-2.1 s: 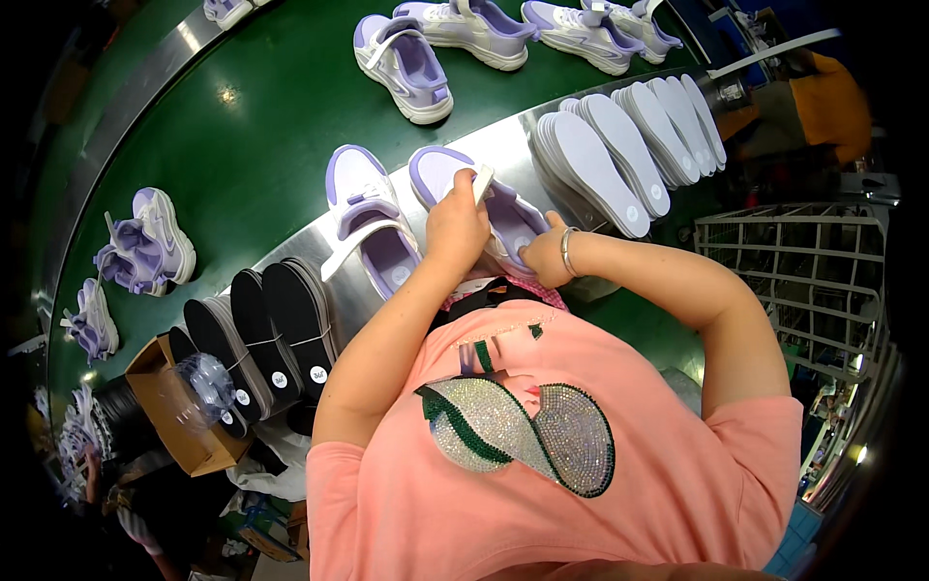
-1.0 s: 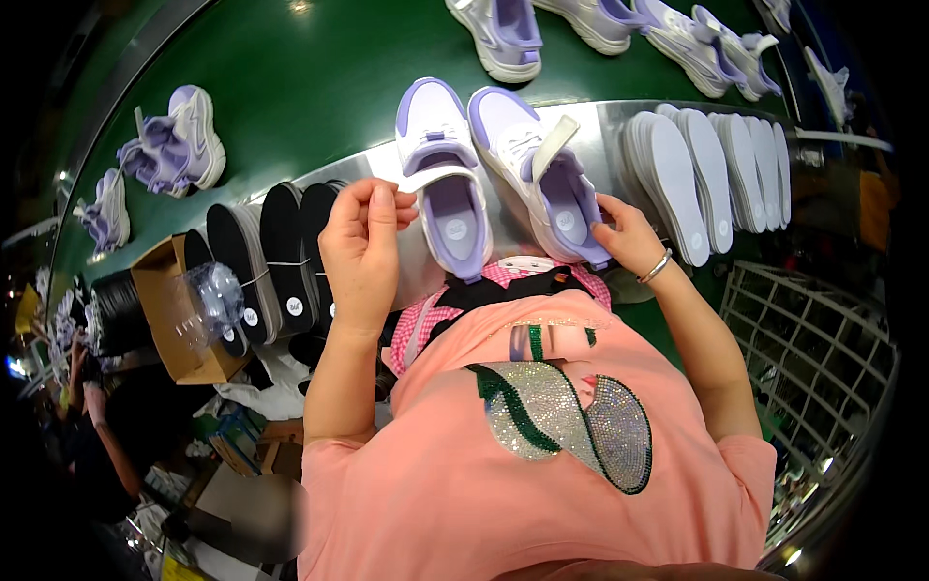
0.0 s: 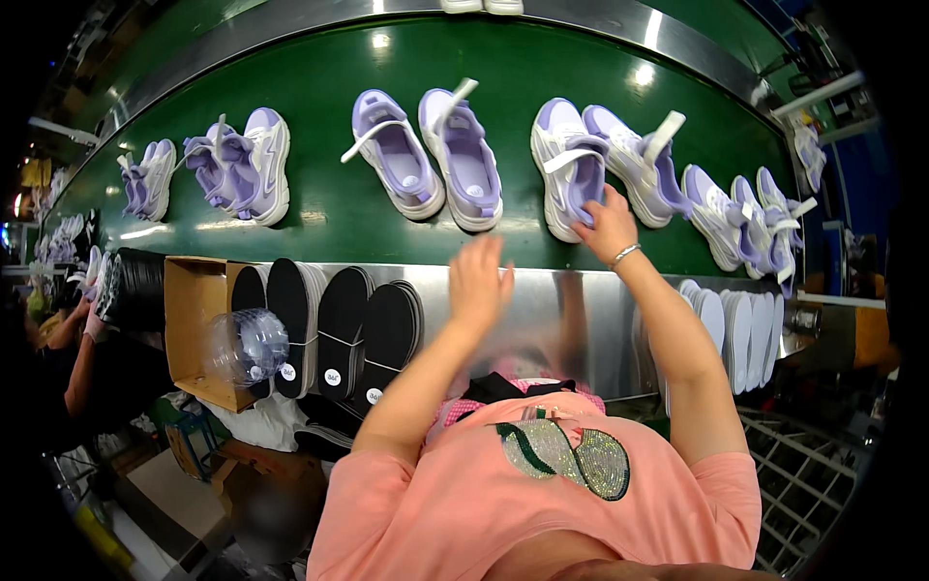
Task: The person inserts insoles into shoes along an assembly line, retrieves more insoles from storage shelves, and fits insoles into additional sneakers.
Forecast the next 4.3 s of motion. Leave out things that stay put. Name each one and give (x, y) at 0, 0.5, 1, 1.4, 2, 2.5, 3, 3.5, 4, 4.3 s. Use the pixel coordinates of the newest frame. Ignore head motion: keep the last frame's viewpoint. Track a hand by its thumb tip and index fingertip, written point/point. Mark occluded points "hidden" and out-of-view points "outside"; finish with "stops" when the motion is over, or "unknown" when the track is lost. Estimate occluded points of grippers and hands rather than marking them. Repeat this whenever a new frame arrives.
white and purple sneaker: (566, 167) (595, 151) (573, 258) (572, 300) (592, 327) (584, 318) (584, 316) (582, 311) (590, 311) (592, 311)
white and purple sneaker: (634, 164) (642, 145) (642, 265) (646, 354) (685, 403) stops
light gray insole: hidden hidden hidden hidden (690, 353) (651, 376) (608, 346) hidden hidden hidden
left hand: (505, 266)/(491, 235) (519, 314)/(512, 283) (545, 283)/(518, 252) (569, 348)/(544, 282) (574, 335)/(589, 275) (585, 264)/(578, 253) (585, 270)/(573, 257) (584, 295)/(577, 263) (584, 295)/(582, 266) (585, 297)/(584, 268)
right hand: (581, 225)/(589, 203) (640, 198)/(652, 183) (619, 297)/(634, 280) (634, 364)/(639, 347) (679, 359)/(696, 352) (626, 387)/(632, 387) (610, 375)/(622, 361) (582, 343)/(582, 333) (573, 338)/(564, 327) (581, 339)/(577, 324)

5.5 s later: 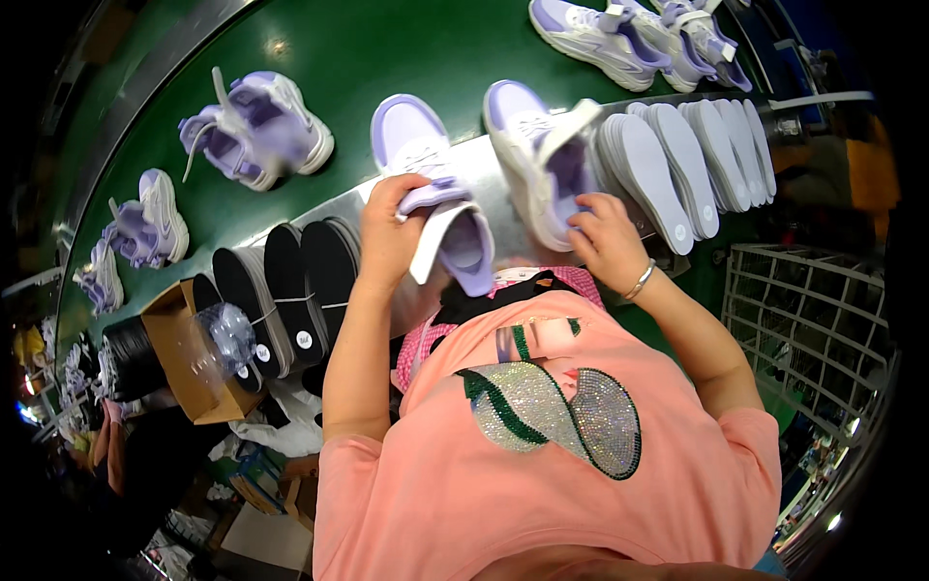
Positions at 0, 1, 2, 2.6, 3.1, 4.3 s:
white and purple sneaker: (541, 163) (553, 172) (552, 172) (556, 169) (568, 171) (570, 195)
light gray insole: hidden (651, 239) hidden hidden (595, 190) hidden
left hand: (421, 208)/(418, 185) (543, 145)/(526, 132) (547, 161)/(537, 144) (553, 161)/(544, 142) (561, 160)/(551, 142) (577, 184)/(572, 175)
right hand: (574, 235)/(576, 222) (635, 231)/(632, 241) (570, 205)/(569, 203) (583, 213)/(580, 208) (609, 245)/(610, 232) (634, 185)/(628, 182)

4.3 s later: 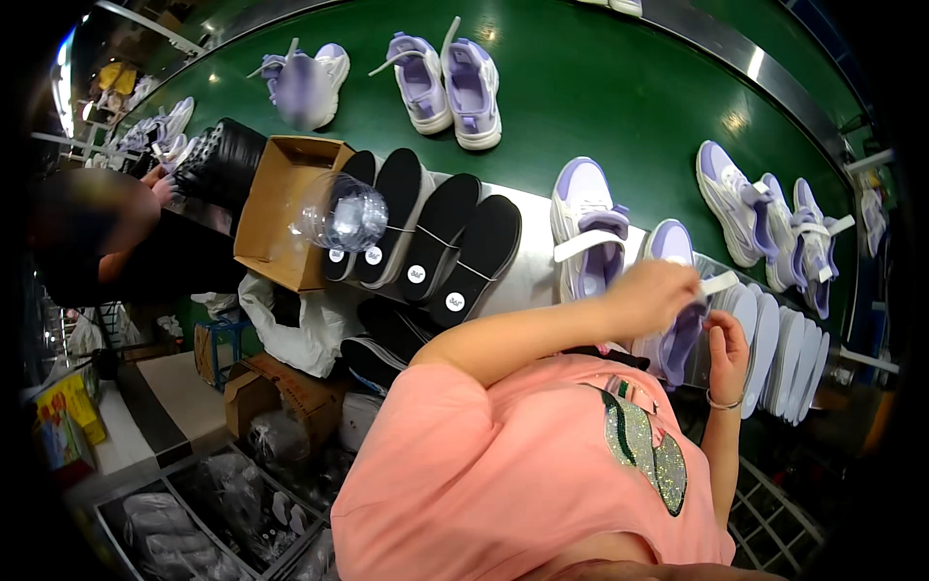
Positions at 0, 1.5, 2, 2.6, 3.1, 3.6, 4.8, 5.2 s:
white and purple sneaker: (588, 232) (588, 232) (588, 232) (588, 232) (565, 145) (530, 94) stops
white and purple sneaker: (671, 298) (670, 289) (667, 290) (605, 253) (612, 184) (595, 105) stops
white and purple sneaker: (732, 203) (732, 203) (732, 203) (732, 203) (719, 189) (752, 188) (661, 260) (656, 261)
white and purple sneaker: (777, 232) (777, 232) (777, 232) (777, 232) (777, 232) (798, 216) (746, 291) (746, 291)
light gray insole: hidden hidden hidden (607, 278) (607, 196) (598, 112) stops
light gray insole: hidden hidden hidden hidden hidden hidden (766, 334) (676, 278)
clear plastic bottle: (343, 214) (356, 188) (366, 188) stops
left hand: (680, 294)/(681, 285) (349, 211)/(341, 207) (339, 235)/(327, 233) (512, 239)/(498, 212) (597, 162)/(585, 113) (636, 194)/(628, 167) (677, 221)/(670, 222) (672, 239)/(670, 224)
right hand: (712, 329)/(710, 323) (680, 329)/(681, 311) (680, 332)/(681, 313) (629, 290)/(633, 289) (739, 247)/(745, 235) (757, 222)/(767, 221) (753, 349)/(763, 349) (662, 305)/(666, 301)

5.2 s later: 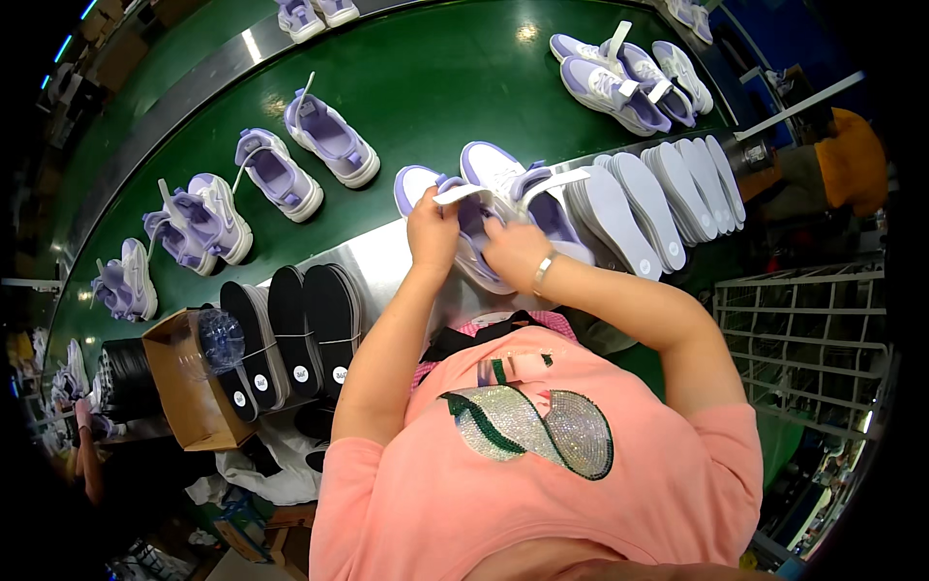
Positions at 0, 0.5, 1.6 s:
left hand: (460, 199)/(449, 188) (462, 214)/(442, 188) (469, 223)/(454, 196)
right hand: (496, 260)/(499, 252) (517, 265)/(516, 259) (508, 259)/(504, 251)

